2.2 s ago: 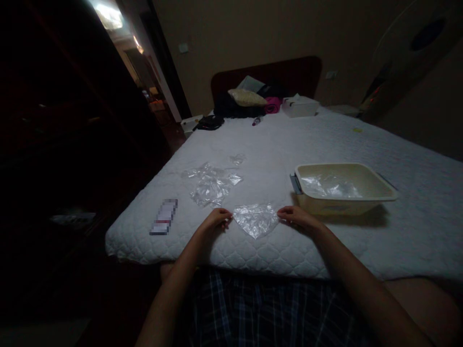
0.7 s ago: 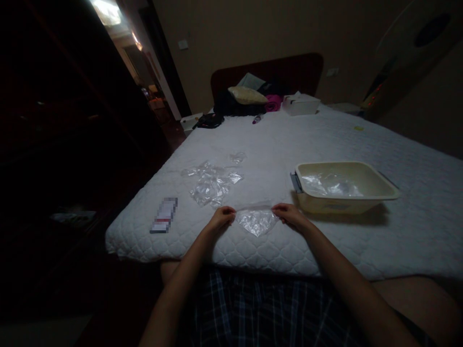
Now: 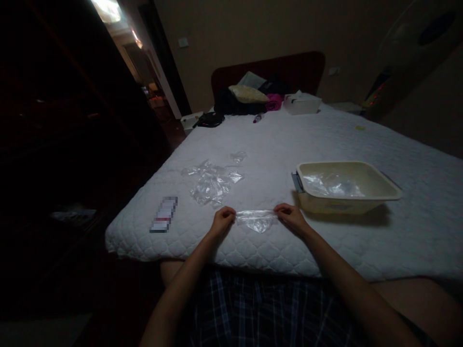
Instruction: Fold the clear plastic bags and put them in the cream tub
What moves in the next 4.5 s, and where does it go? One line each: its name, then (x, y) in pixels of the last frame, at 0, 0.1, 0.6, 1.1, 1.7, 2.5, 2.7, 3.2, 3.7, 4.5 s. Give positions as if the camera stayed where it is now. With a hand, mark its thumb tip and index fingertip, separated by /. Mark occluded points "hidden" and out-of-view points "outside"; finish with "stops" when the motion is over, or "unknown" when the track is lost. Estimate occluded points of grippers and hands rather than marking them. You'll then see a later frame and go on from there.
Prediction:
clear plastic bag: (256, 219) (256, 219) (258, 221) (254, 223) (258, 224) (256, 231) (262, 231) (259, 236) (263, 234) (264, 219)
left hand: (234, 216)/(235, 213) (234, 217)/(235, 214) (240, 223)/(242, 222) (245, 234)/(247, 227) (249, 248)/(252, 227) (240, 239)/(248, 233) (249, 239)/(257, 235) (252, 240)/(259, 231) (257, 236)/(261, 230) (257, 221)/(257, 228)
right hand: (277, 213)/(275, 211) (277, 214)/(275, 212) (280, 217)/(276, 216) (268, 222)/(262, 210) (268, 233)/(267, 215) (270, 229)/(261, 212) (272, 229)/(266, 208) (275, 242)/(262, 230) (276, 239)/(266, 233) (272, 225)/(271, 220)

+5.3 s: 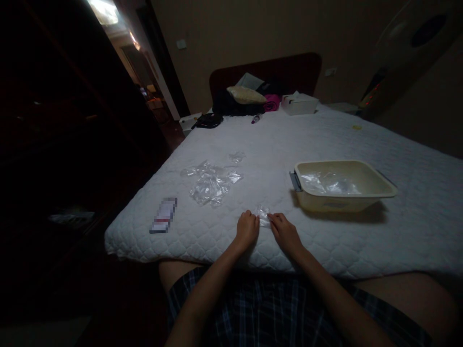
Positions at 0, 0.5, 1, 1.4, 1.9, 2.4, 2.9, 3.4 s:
right hand: (273, 223)/(267, 217) (271, 223)/(267, 216) (272, 222)/(267, 216) (278, 221)/(276, 212) (269, 226)/(264, 220) (265, 210)/(262, 207) (267, 210)/(264, 208) (266, 209)/(267, 210)

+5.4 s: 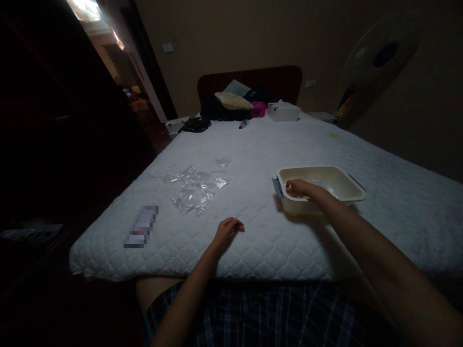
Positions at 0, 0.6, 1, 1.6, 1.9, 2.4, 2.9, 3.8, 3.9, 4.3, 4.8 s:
clear plastic bag: hidden hidden (186, 201) (195, 199) (196, 201) (229, 211) (238, 215) (230, 218) (232, 221) (236, 221) (236, 222)
left hand: (237, 220)/(240, 224) (235, 219)/(238, 225) (210, 209)/(212, 213) (189, 199)/(189, 201) (187, 189)/(190, 197) (219, 202)/(227, 208) (238, 219)/(237, 216) (222, 206)/(225, 215) (224, 207)/(227, 217) (233, 215)/(230, 221) (229, 214)/(236, 216)
right hand: (285, 184)/(287, 187) (237, 204)/(234, 199) (236, 210)/(233, 205) (236, 210)/(233, 205) (236, 211)/(233, 206) (250, 207)/(245, 205) (246, 210)/(244, 209) (244, 213)/(242, 207) (243, 217)/(238, 210) (245, 211)/(245, 213) (248, 208)/(248, 210)

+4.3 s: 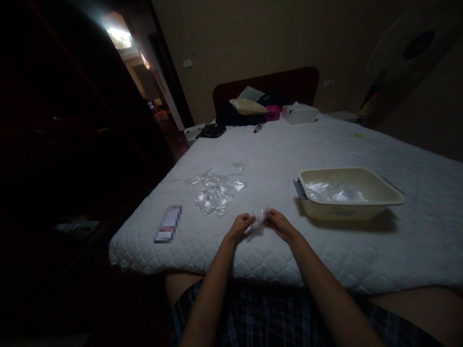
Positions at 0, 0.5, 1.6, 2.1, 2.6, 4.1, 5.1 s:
clear plastic bag: (258, 223) (257, 223) (253, 219) (257, 228) (259, 230) (265, 231) (258, 230)
left hand: (254, 216)/(250, 223) (251, 215)/(256, 218) (238, 208)/(242, 215) (243, 209)/(247, 217) (239, 209)/(248, 218) (253, 220)/(255, 225) (241, 212)/(244, 207)
right hand: (266, 213)/(266, 215) (269, 210)/(269, 212) (278, 203)/(272, 213) (266, 215)/(263, 206) (269, 211)/(269, 211) (287, 205)/(282, 206) (271, 212)/(270, 207)

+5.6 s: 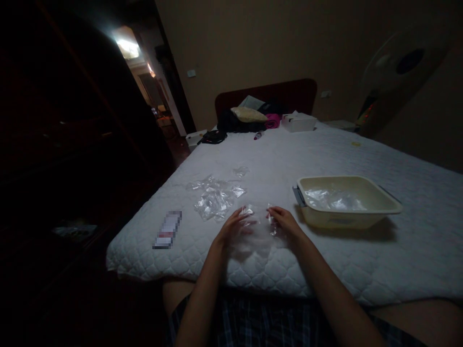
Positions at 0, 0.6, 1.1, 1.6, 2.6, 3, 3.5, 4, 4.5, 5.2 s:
right hand: (268, 211)/(267, 212) (270, 212)/(269, 213) (270, 214)/(274, 214) (271, 216)/(274, 218) (246, 238)/(246, 234) (246, 233)/(244, 233) (248, 229)/(246, 227) (252, 228)/(250, 229) (252, 226)/(249, 224) (250, 227)/(249, 225)

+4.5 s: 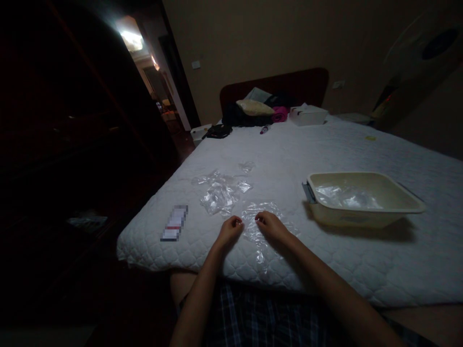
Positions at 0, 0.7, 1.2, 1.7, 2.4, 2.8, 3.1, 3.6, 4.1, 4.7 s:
right hand: (259, 222)/(255, 220) (257, 223)/(255, 220) (252, 236)/(251, 237) (256, 224)/(252, 217) (254, 226)/(253, 228) (254, 228)/(252, 217) (260, 236)/(259, 235) (262, 250)/(261, 248) (250, 255)/(244, 251) (245, 257)/(244, 249)

